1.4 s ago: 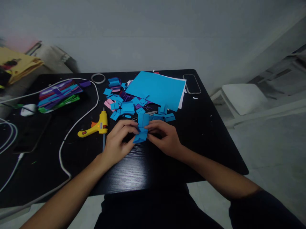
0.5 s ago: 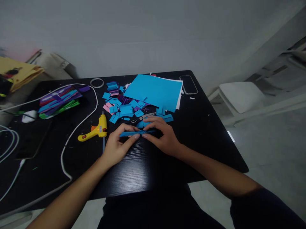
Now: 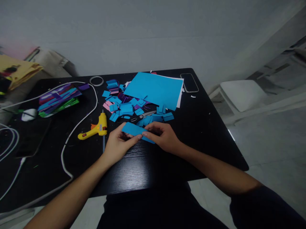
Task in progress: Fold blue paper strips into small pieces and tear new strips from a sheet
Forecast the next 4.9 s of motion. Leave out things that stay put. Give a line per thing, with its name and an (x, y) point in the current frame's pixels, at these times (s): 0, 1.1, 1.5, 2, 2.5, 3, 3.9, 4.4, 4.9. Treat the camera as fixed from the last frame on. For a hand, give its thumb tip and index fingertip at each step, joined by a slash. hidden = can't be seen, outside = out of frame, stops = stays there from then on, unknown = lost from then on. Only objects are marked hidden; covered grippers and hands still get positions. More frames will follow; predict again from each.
folded blue paper strip: (139, 132) (147, 125) (154, 115) (162, 110) (160, 108) (162, 107) (156, 112) (157, 113) (160, 117)
black-handled scissors: (140, 118) (140, 118) (134, 119) (138, 114) (133, 108) (139, 117) (138, 121) (137, 121) (135, 113)
left hand: (142, 135)/(134, 135) (143, 135)/(142, 140) (127, 125)/(129, 122) (132, 124)/(126, 125) (135, 127)/(127, 125) (134, 129)/(125, 129) (130, 130)/(126, 130) (132, 130)/(125, 132) (133, 127)/(123, 132)
right hand: (143, 134)/(143, 133) (145, 128)/(149, 127) (153, 115)/(154, 114) (159, 110)/(158, 112) (160, 108)/(159, 107) (162, 107)/(160, 109) (158, 115)/(155, 113) stops

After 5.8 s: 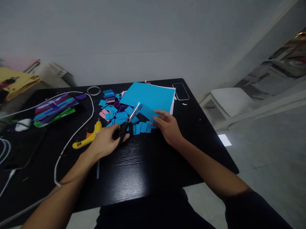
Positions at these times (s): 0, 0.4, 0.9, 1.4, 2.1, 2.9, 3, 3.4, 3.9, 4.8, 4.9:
folded blue paper strip: (150, 114) (152, 114) (147, 117) (147, 116) (152, 121) (145, 130) (144, 130) (145, 130) (151, 121) stops
black-handled scissors: (129, 121) (131, 126) (133, 129) (134, 129) (134, 127) (133, 125) (133, 124) (130, 119) (132, 123) (136, 128) (136, 128)
left hand: (129, 134)/(119, 137) (129, 139)/(121, 138) (129, 139)/(122, 139) (129, 139)/(121, 141) (129, 139)/(121, 143) (128, 135)/(123, 132) (127, 134)/(123, 132) (126, 131)/(121, 129) (133, 140)/(124, 135) (130, 139)/(123, 142) (130, 139)/(122, 142)
right hand: (153, 117)/(154, 112) (153, 117)/(157, 113) (151, 120)/(152, 116) (151, 120)/(151, 116) (151, 120)/(152, 116) (143, 130)/(144, 126) (143, 130)/(144, 125) (143, 130)/(144, 125) (151, 119)/(152, 116) stops

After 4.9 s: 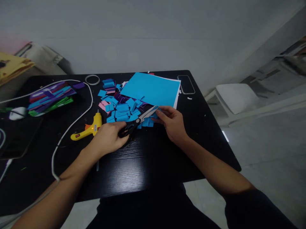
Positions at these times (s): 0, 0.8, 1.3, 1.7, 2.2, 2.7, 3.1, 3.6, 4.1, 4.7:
folded blue paper strip: (155, 114) (155, 115) (155, 115) (153, 115) (144, 125) (140, 128) (140, 129) (141, 129) stops
black-handled scissors: (138, 121) (138, 121) (138, 121) (131, 111) (137, 117) stops
left hand: (131, 133)/(123, 135) (130, 131)/(123, 134) (131, 131)/(124, 135) (128, 124)/(121, 128) (129, 124)/(129, 122) (141, 134)/(136, 138) (140, 134)/(137, 137) (137, 131)/(136, 133) (135, 128)/(133, 131) (135, 127)/(136, 123)
right hand: (155, 111)/(157, 109) (156, 111)/(157, 109) (156, 111)/(157, 109) (154, 113)/(155, 110) (143, 126)/(145, 123) (140, 131)/(142, 127) (140, 130)/(143, 127) (139, 133)/(141, 133) (141, 131)/(143, 131) (141, 131)/(143, 130)

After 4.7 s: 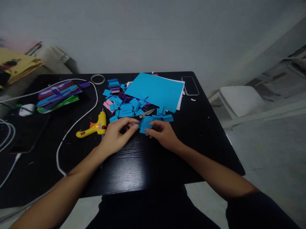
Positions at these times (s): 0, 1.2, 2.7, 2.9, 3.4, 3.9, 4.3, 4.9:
yellow hot glue gun: (99, 125) hidden (111, 124) (114, 126) stops
left hand: (138, 126)/(139, 123) (112, 126)/(115, 122) (116, 128)/(117, 126) (118, 130)/(114, 132) (118, 132)/(112, 134) (119, 132)/(113, 133) (119, 132)/(113, 135) (118, 131)/(114, 133)
right hand: (144, 131)/(146, 129) (146, 125)/(144, 122) (143, 130)/(147, 126) (142, 131)/(145, 127) (141, 134)/(144, 129) (141, 131)/(145, 126) stops

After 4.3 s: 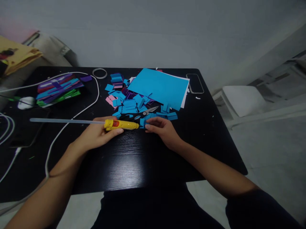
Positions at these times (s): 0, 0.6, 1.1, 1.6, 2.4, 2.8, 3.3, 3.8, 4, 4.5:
folded blue paper strip: (144, 123) (145, 122) (146, 123) (146, 124) (145, 127) (144, 128) (141, 133) (140, 133) (142, 131) (145, 126)
yellow hot glue gun: (119, 125) (117, 124) (114, 122) (114, 122) (115, 124) (115, 126) (117, 127) (117, 127) (116, 127) (102, 110)
left hand: (122, 128)/(115, 131) (121, 128)/(117, 129) (118, 126)/(114, 127) (118, 126)/(115, 127) (119, 128)/(112, 131) (119, 129)/(116, 130) (121, 131)/(114, 133) (121, 131)/(115, 133) (121, 131)/(118, 131) (100, 116)/(98, 107)
right hand: (145, 127)/(147, 122) (146, 124)/(147, 121) (146, 128)/(151, 120) (146, 127)/(149, 122) (147, 128)/(149, 129) (147, 130)/(148, 130) (143, 133)/(145, 132) (143, 134)/(145, 133) (144, 132)/(148, 129) (147, 128)/(145, 122)

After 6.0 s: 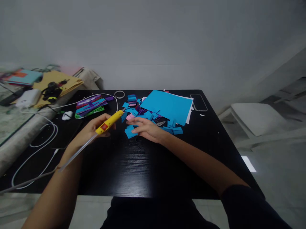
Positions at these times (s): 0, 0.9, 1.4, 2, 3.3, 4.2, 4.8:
folded blue paper strip: (131, 132) (127, 126) (136, 121) (146, 138) (156, 154) stops
yellow hot glue gun: (109, 123) (100, 123) (108, 132) (106, 136) stops
left hand: (111, 134)/(112, 125) (107, 134)/(108, 123) (103, 140)/(104, 132) (147, 142)/(144, 142) (148, 166)/(157, 156) (151, 169)/(157, 156) (152, 174)/(156, 156)
right hand: (131, 132)/(129, 121) (127, 125)/(122, 118) (136, 120)/(135, 114) (148, 141)/(148, 133) (162, 166)/(153, 157) (163, 167)/(153, 157) (163, 169)/(154, 154)

